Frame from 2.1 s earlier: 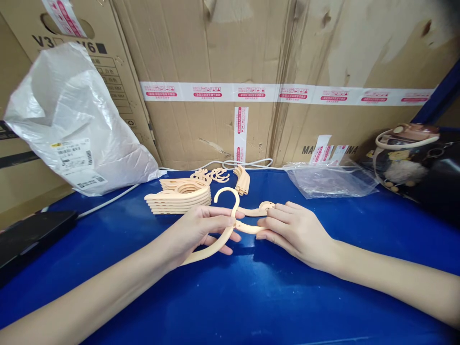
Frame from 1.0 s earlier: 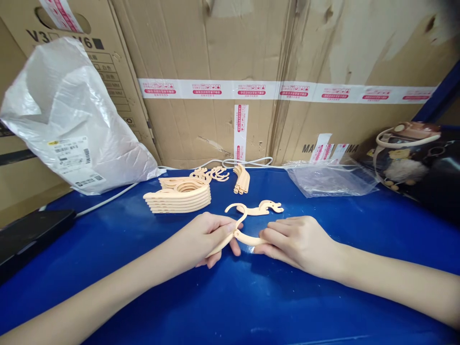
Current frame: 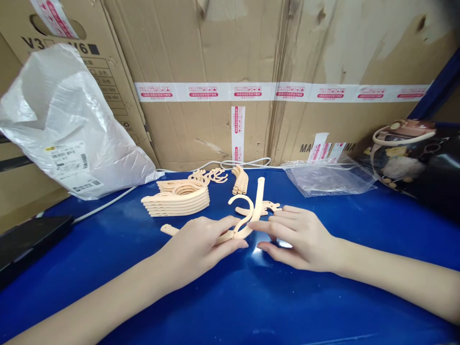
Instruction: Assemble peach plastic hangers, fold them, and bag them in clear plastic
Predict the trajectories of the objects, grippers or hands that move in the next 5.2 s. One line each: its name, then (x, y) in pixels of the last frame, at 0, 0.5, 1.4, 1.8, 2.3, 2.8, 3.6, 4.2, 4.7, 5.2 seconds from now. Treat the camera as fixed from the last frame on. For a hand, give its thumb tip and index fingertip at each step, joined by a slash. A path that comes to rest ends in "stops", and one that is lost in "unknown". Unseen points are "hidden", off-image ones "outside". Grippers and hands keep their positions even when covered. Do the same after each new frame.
peach folding hanger with hook: (236, 234) (273, 223) (282, 210) (282, 206) (283, 214) (290, 223) (288, 206) (284, 209) stops
peach hanger extension piece: (262, 210) (262, 210) (262, 210) (252, 213) (243, 224) (222, 229) (221, 220) (223, 232) (232, 225) (233, 218)
peach hanger extension piece: (268, 205) (268, 205) (268, 205) (257, 209) (244, 218) (229, 233) (229, 230) hidden hidden hidden
left hand: (248, 242)/(241, 240) (244, 252)/(258, 244) (254, 253)/(254, 221) (252, 249)/(253, 213) (238, 239)/(248, 225) (224, 231)/(229, 233) (225, 222)/(215, 229) (227, 236)/(220, 241) (236, 224)/(226, 241) (237, 226)/(228, 239)
right hand: (262, 245)/(250, 229) (266, 205)/(268, 213) (270, 201)/(261, 198) (271, 197)/(264, 191) (268, 203)/(260, 199) (275, 247)/(270, 237) (265, 252)/(258, 246) (257, 240)/(253, 236) (259, 243)/(244, 237) (259, 237)/(244, 229)

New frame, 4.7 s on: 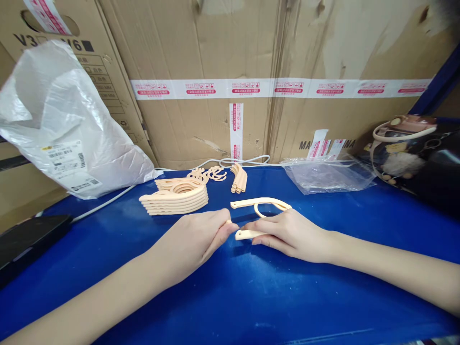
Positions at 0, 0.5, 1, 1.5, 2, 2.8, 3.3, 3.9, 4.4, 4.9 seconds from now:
peach hanger extension piece: (228, 222) (229, 216) (229, 230) (230, 233) (232, 238) stops
left hand: (232, 222)/(223, 238) (233, 224)/(225, 236) (240, 242)/(222, 244) (236, 239)/(223, 246) (241, 238)/(222, 242) (245, 251)/(225, 249) (241, 242)/(223, 244) stops
right hand: (255, 240)/(241, 235) (255, 235)/(241, 227) (256, 236)/(241, 227) (256, 238)/(245, 226) (256, 239)/(245, 235) (257, 241)/(246, 230) stops

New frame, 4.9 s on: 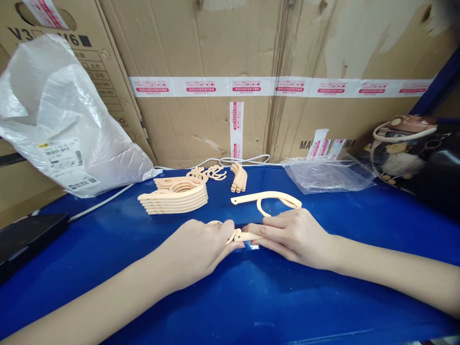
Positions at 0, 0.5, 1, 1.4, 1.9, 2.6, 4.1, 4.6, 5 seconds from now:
peach folding hanger with hook: (285, 200) (284, 202) (282, 203) (280, 207) (283, 205) (282, 205) (272, 233) (271, 232) (276, 238)
peach hanger extension piece: (231, 237) (232, 234) (231, 237) (234, 239) (230, 243) (228, 246) (236, 245) (240, 259) (233, 251)
left hand: (238, 242)/(223, 245) (236, 241)/(223, 242) (243, 243)/(222, 242) (238, 242)/(222, 243) (236, 243)/(224, 248) (238, 249)/(227, 255) (237, 230)/(234, 218) (239, 243)/(233, 243) (243, 256)/(239, 249)
right hand: (256, 241)/(246, 231) (256, 241)/(245, 231) (256, 242)/(242, 231) (255, 246)/(242, 243) (257, 244)/(242, 236) (258, 248)/(242, 240) (264, 214)/(258, 218) (262, 213)/(257, 216) (266, 217)/(253, 215)

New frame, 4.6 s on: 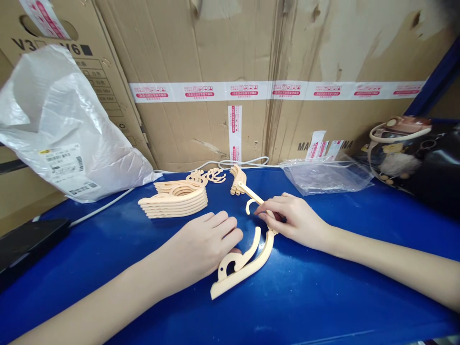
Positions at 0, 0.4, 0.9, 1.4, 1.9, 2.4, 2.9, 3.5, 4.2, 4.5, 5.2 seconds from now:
peach folding hanger with hook: (270, 234) (275, 239) (263, 258) (282, 291) (251, 253) (224, 229) (228, 231) (219, 224) (217, 235) (225, 230) (232, 222)
peach hanger extension piece: (239, 261) (233, 253) (240, 256) (257, 264) (249, 229) (217, 205) (228, 209) (228, 213) hidden hidden hidden
peach hanger extension piece: hidden hidden (213, 227) (213, 227) (242, 203) (284, 201) (273, 214) (261, 227) (261, 222) (258, 223) (266, 222)
left hand: (238, 245)/(232, 245) (242, 258)/(239, 251) (239, 270)/(249, 258) (243, 279)/(270, 282) (241, 254)/(249, 248) (213, 219)/(228, 221) (226, 222)/(226, 213) (215, 216)/(219, 222) (239, 253)/(237, 235) (240, 239)/(235, 243) (243, 235)/(251, 228)
right hand: (260, 215)/(256, 218) (265, 218)/(252, 217) (269, 241)/(254, 237) (232, 230)/(229, 222) (250, 186)/(254, 191) (272, 187)/(267, 196) (263, 212)/(252, 207) (261, 235)/(253, 232) (260, 228)/(265, 232) (261, 227)/(257, 230) (257, 228)/(260, 235)

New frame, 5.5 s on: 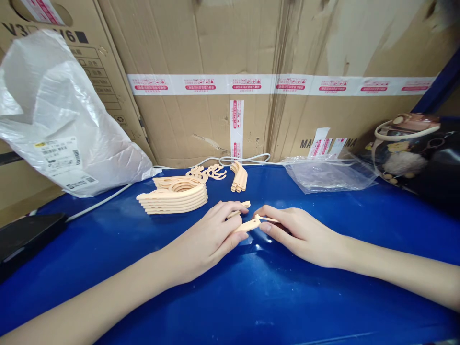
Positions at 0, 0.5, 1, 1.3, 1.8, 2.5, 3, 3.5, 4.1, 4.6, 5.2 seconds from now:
peach folding hanger with hook: (234, 220) (235, 224) (235, 225) (235, 226) (237, 227) (226, 244) (228, 241) (230, 242) (249, 242) (253, 241) (247, 216)
peach hanger extension piece: hidden hidden hidden hidden hidden hidden hidden hidden (235, 226) (239, 224) (233, 205)
peach hanger extension piece: (269, 220) (268, 226) (264, 230) (268, 232) (272, 233) (277, 248) (253, 238) (275, 247) (255, 219) (231, 242) (233, 224)
left hand: (245, 233)/(253, 227) (247, 239)/(258, 231) (247, 239)/(256, 233) (247, 241)/(256, 234) (249, 241)/(253, 238) (234, 233)/(233, 238) (233, 228)/(235, 215) (235, 219)/(236, 215) (222, 230)/(248, 223) (240, 256)/(247, 215) (236, 236)/(242, 200)
right hand: (260, 226)/(258, 228) (259, 232)/(267, 237) (261, 232)/(270, 232) (261, 234)/(269, 230) (260, 235)/(270, 237) (272, 254)/(271, 254) (279, 239)/(264, 255) (281, 256)/(264, 255) (269, 220)/(263, 221) (265, 252)/(250, 230) (265, 211)/(274, 221)

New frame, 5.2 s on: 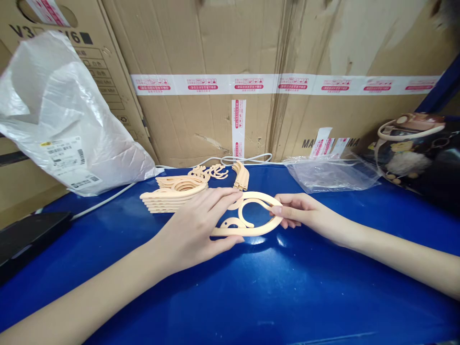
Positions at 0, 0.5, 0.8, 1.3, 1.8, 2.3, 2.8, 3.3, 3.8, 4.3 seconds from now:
peach folding hanger with hook: (250, 215) (249, 218) (250, 219) (196, 169) (178, 179) stops
left hand: (239, 234)/(246, 199) (245, 242)/(247, 199) (247, 245)/(250, 199) (198, 187)/(199, 154) (176, 191)/(178, 169) (179, 193)/(182, 170) (180, 192)/(184, 169) (182, 191)/(185, 169) (158, 179)/(160, 172) (162, 179)/(164, 177)
right hand: (268, 209)/(277, 220) (268, 216)/(275, 227) (267, 216)/(274, 228) (268, 229)/(255, 212) (269, 234)/(254, 214) stops

